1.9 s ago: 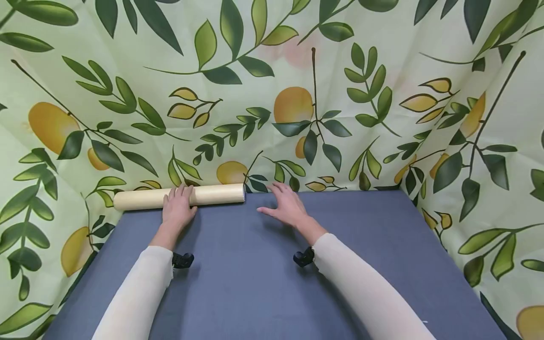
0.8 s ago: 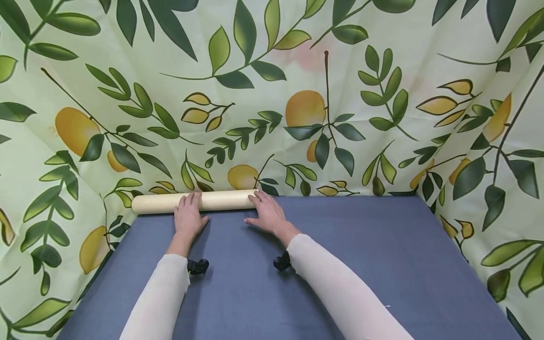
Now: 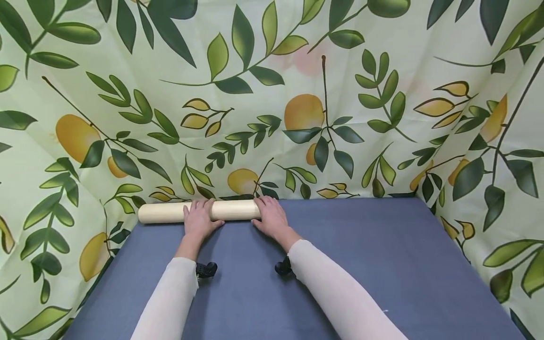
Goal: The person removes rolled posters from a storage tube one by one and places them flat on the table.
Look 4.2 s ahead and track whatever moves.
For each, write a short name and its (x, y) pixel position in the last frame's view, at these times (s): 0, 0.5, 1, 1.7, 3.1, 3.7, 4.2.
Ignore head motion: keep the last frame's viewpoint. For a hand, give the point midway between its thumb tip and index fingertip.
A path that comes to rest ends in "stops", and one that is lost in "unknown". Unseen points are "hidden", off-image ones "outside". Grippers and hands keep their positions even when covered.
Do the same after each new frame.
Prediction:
beige cardboard storage tube: (202, 212) (212, 213) (224, 213) (244, 212) (251, 210) stops
left hand: (219, 210) (231, 214) (246, 212) (263, 212) (272, 209) stops
right hand: (254, 209) (264, 211) (278, 211) (311, 206) (317, 216) (321, 217) (323, 215)

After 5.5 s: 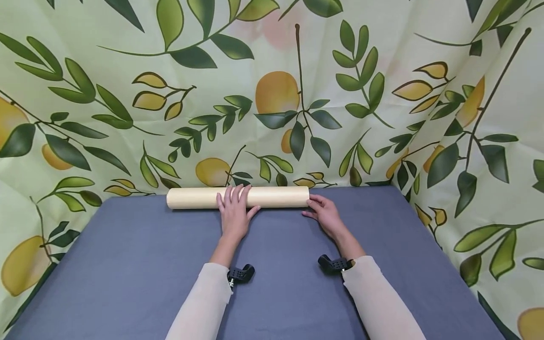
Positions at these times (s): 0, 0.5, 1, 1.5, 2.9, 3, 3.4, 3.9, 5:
group photo poster with white back: hidden hidden (311, 197) (317, 196) (317, 197) (319, 197) (326, 196) (328, 196) (345, 193)
right hand: (309, 199) (306, 197) (312, 195) (325, 194) (317, 196) (322, 196) (348, 195) (328, 191) (339, 193)

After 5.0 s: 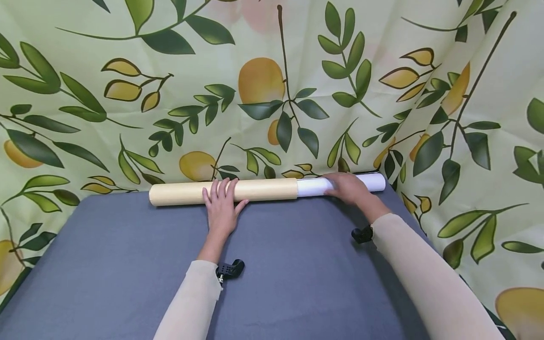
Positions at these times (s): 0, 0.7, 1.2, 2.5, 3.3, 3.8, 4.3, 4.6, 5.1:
beige cardboard storage tube: (224, 192) (223, 192) (224, 191) (240, 186) (236, 186) stops
group photo poster with white back: (333, 185) (344, 185) (353, 188) (314, 189) (302, 187) (276, 189) (262, 193) (259, 193) (265, 193)
left hand: (243, 190) (243, 190) (244, 189) (255, 184) (262, 195) (276, 204) (265, 196) (256, 191) (252, 188)
right hand: (327, 185) (326, 187) (335, 189) (305, 189) (296, 187) (277, 192) (276, 193) (284, 188) (287, 187)

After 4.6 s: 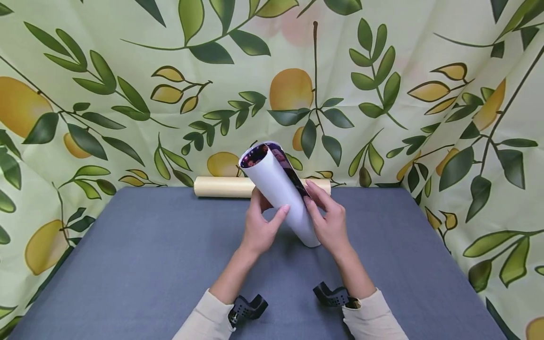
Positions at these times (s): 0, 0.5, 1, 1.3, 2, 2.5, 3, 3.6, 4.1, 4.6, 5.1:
group photo poster with white back: (284, 195) (289, 195) (288, 196) (291, 190) (287, 202) (285, 204) (285, 209) (286, 217) (280, 211) stops
left hand: (281, 193) (278, 190) (278, 192) (266, 185) (253, 191) (253, 197) (252, 203) (255, 212) (249, 206) (247, 212) (255, 248)
right hand: (308, 191) (311, 191) (313, 192) (320, 189) (327, 189) (324, 204) (326, 208) (320, 214) (318, 218) (314, 233) (317, 230)

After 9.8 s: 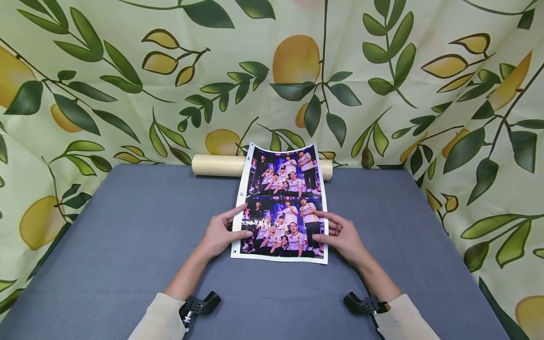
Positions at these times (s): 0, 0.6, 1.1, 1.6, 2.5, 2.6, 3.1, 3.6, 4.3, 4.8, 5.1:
group photo poster with white back: (282, 198) (282, 199) (281, 200) (281, 202) (283, 207) stops
left hand: (251, 219) (251, 222) (250, 218) (250, 218) (252, 223) (252, 220) (251, 218) (250, 217) (251, 219) (250, 203) (250, 199)
right hand: (317, 226) (318, 225) (318, 228) (320, 220) (321, 219) (321, 220) (320, 221) (321, 221) (321, 209) (321, 202) (321, 202)

